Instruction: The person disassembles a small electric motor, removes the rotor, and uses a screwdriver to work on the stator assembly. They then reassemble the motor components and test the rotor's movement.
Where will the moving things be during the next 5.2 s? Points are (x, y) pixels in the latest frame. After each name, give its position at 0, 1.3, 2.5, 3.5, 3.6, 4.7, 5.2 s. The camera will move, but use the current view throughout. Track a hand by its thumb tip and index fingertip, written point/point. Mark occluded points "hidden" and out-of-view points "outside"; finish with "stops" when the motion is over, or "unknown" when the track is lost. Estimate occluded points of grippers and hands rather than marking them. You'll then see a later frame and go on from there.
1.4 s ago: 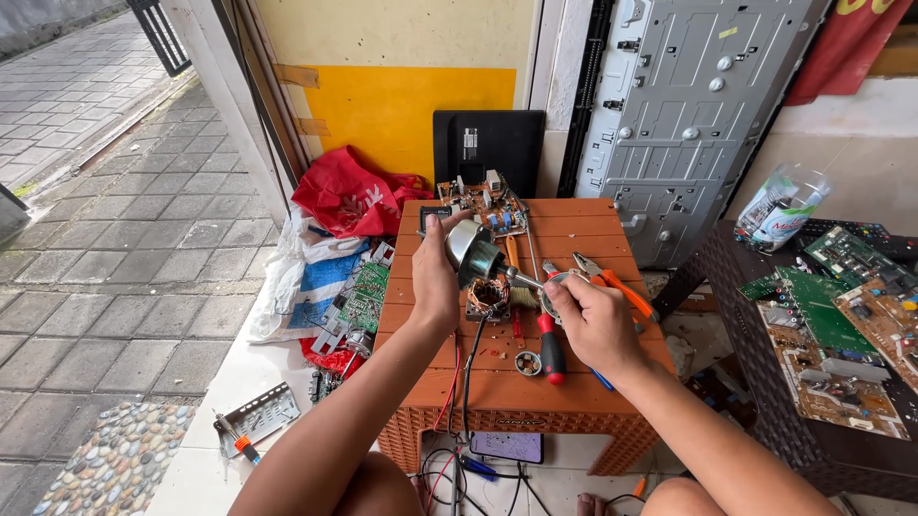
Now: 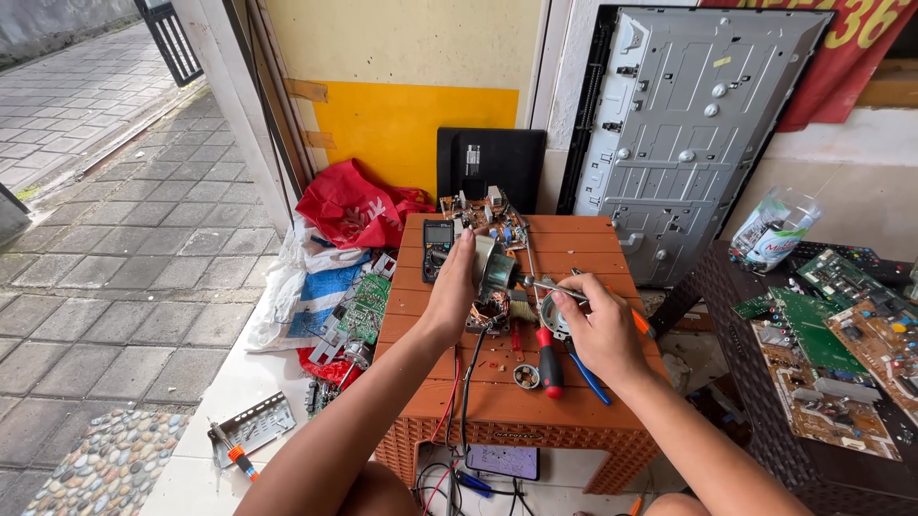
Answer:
metal motor rotor with shaft and end cap: (492, 267) (469, 251) (485, 255) (481, 261) (481, 261) (472, 262) (470, 263)
left hand: (473, 226)/(494, 222) (440, 239)/(465, 240) (459, 231)/(470, 241) (463, 239)/(463, 244) (461, 238)/(461, 243) (448, 242)/(454, 252) (447, 240)/(451, 253)
right hand: (558, 292)/(562, 296) (526, 236)/(526, 238) (535, 241)/(535, 238) (553, 246)/(564, 273) (552, 251)/(552, 255) unknown

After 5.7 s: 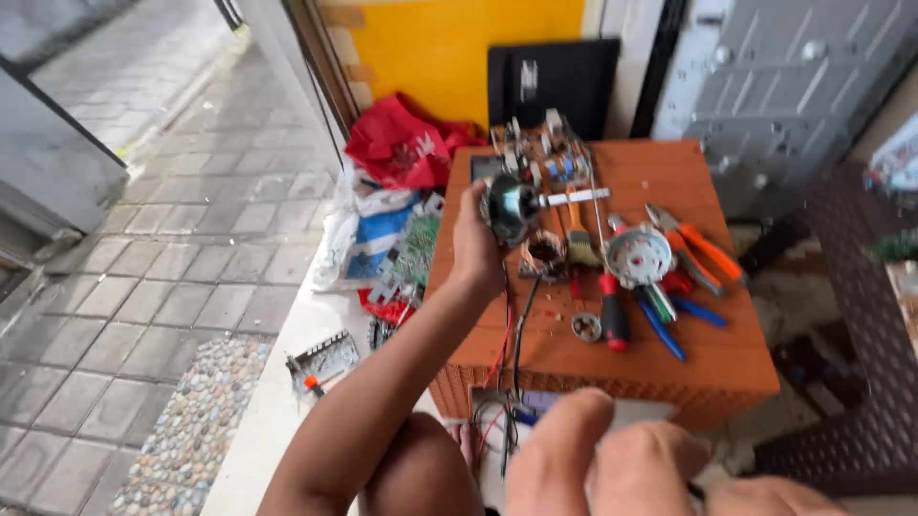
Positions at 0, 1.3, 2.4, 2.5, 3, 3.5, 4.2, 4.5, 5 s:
metal motor rotor with shaft and end cap: (511, 204) (529, 219) (536, 214) (537, 209) (560, 178) (595, 149) (591, 135) (594, 153) (558, 132)
left hand: (486, 178)/(494, 193) (507, 196)/(505, 197) (515, 189)/(518, 171) (507, 183)/(511, 154) (535, 199)/(502, 142) (549, 240)/(530, 250) (605, 218)/(609, 197) (581, 217)/(583, 218) (533, 197)/(550, 213)
right hand: outside (605, 230)/(607, 221) (591, 241)/(588, 243) (595, 234)/(593, 240) (614, 219)/(609, 226) (652, 200)/(641, 210) (612, 212)/(587, 219) (574, 230)/(550, 233) (622, 201)/(625, 158)

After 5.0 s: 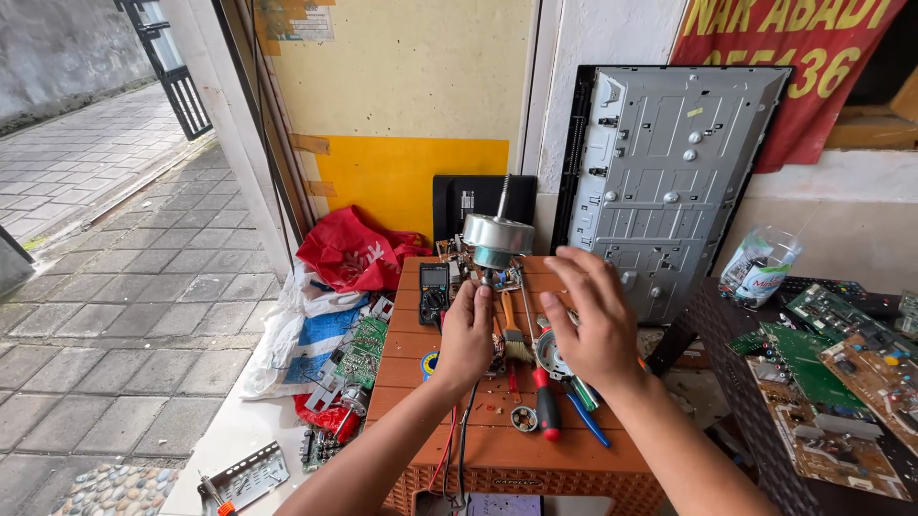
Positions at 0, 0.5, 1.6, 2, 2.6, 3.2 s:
metal motor rotor with shaft and end cap: (496, 239) (488, 237) (508, 245) (467, 230) (490, 240) (509, 250)
left hand: (478, 289)/(493, 303) (472, 288)/(489, 307) (497, 296)/(509, 313) (453, 279)/(470, 301) (471, 290)/(485, 308) (495, 295)/(494, 321)
right hand: (547, 289)/(546, 258) (564, 298)/(573, 296) (499, 309)/(508, 249) (575, 287)/(578, 271) (540, 295)/(549, 252) (513, 300)/(517, 254)

